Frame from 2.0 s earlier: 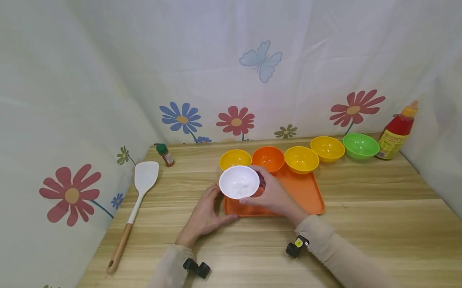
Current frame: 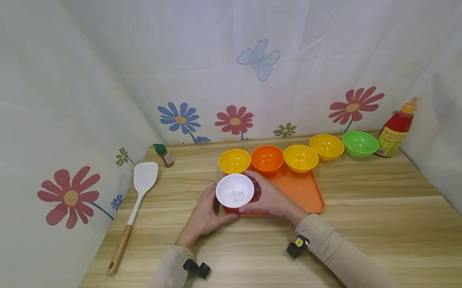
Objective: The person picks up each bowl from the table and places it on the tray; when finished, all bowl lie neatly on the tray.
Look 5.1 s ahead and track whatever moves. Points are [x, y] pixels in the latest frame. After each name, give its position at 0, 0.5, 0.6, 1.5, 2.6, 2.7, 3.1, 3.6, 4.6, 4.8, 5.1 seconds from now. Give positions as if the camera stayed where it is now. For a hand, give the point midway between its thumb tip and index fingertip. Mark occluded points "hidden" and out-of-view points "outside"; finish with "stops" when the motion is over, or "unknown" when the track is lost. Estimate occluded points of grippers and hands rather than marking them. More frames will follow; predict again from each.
right hand: [236, 187] [250, 170] [255, 165] [336, 122] [369, 138] [367, 140] [363, 145] [362, 149] [361, 149] [361, 149] [362, 146]

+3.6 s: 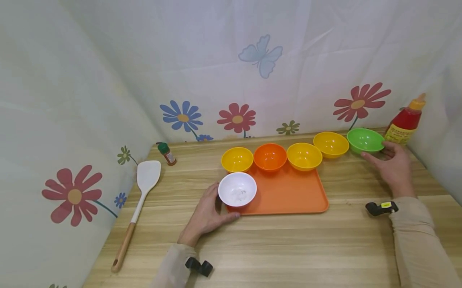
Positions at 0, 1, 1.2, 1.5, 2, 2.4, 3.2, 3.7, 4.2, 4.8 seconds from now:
green bowl: [365, 142] [369, 146] [370, 147] [371, 144] [370, 127] [361, 118] [331, 123] [302, 144] [282, 171] [276, 186]
right hand: [367, 146] [367, 147] [366, 147] [367, 143] [366, 128] [357, 121] [329, 127] [301, 146] [281, 172] [276, 184]

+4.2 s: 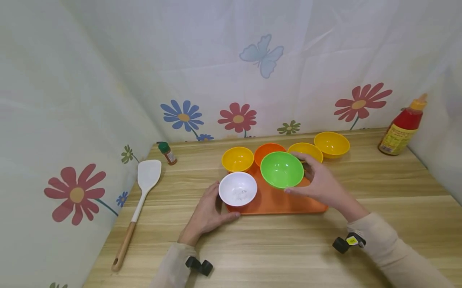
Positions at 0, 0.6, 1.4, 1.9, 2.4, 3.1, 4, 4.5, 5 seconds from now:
green bowl: [282, 170] [277, 185] stops
right hand: [281, 172] [276, 184] [276, 186] [282, 178] [308, 149] [336, 135] [333, 142] [327, 144] [330, 141]

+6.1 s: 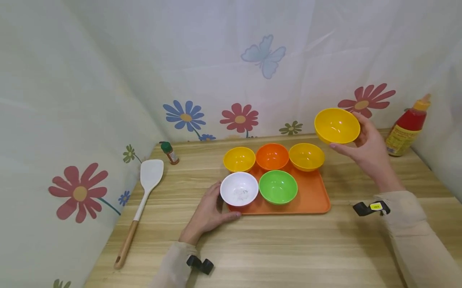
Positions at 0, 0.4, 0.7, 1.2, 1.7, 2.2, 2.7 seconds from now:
yellow bowl: [337, 127] [334, 134] [333, 143] [327, 168] [319, 183] stops
right hand: [334, 127] [331, 135] [331, 144] [324, 167] [316, 182] stops

